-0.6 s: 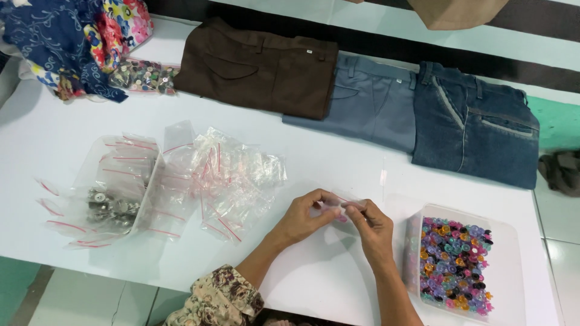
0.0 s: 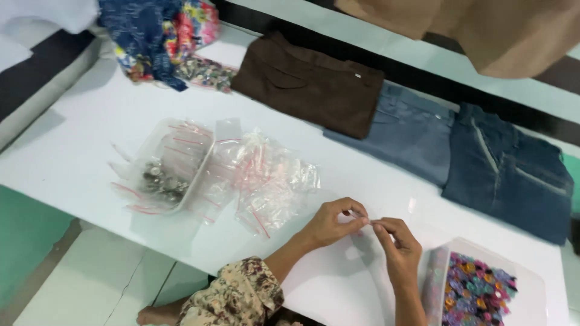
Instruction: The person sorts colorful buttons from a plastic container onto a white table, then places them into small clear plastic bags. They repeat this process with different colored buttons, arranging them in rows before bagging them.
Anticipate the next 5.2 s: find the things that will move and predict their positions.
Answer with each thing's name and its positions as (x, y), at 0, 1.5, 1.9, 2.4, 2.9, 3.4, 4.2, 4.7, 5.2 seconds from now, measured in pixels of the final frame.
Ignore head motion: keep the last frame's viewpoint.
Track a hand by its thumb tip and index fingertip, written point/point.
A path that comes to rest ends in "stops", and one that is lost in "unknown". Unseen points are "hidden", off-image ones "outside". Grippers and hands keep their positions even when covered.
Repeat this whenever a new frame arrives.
small clear bag of pink buttons: (364, 225) (153, 189) stops
left hand: (366, 221)/(366, 219) (134, 226)/(137, 216) (297, 224)/(308, 221) (440, 273)/(473, 276) (449, 257)/(449, 262) (465, 266)/(478, 269) (355, 241)/(371, 229) (396, 247)/(406, 239) (459, 260)/(458, 268)
right hand: (376, 228)/(374, 225) (203, 198)/(196, 190) (362, 285)/(351, 274) outside/(505, 311) (482, 285)/(470, 275) (491, 300)/(477, 284) (373, 250)/(369, 247) (417, 276)/(410, 266) (489, 280)/(484, 269)

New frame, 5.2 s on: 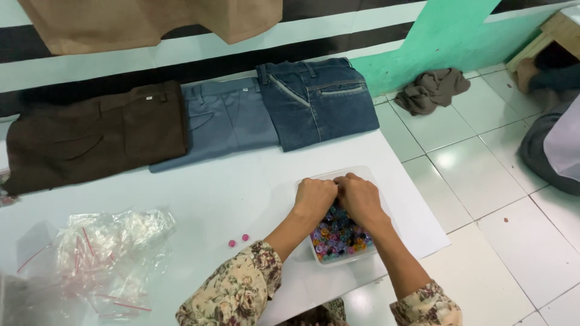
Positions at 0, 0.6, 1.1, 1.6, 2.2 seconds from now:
pink button: hidden (300, 197) (239, 258) stops
pink button: hidden (329, 189) (256, 252) (248, 253) (249, 251)
left hand: (321, 190)/(323, 195) (296, 203)/(295, 197) (236, 261)/(230, 261) (238, 256)/(236, 250) (315, 211)/(314, 209)
right hand: (341, 190)/(335, 184) (330, 192)/(329, 187) (251, 258)/(250, 249) (251, 262)/(247, 251) (360, 206)/(354, 202)

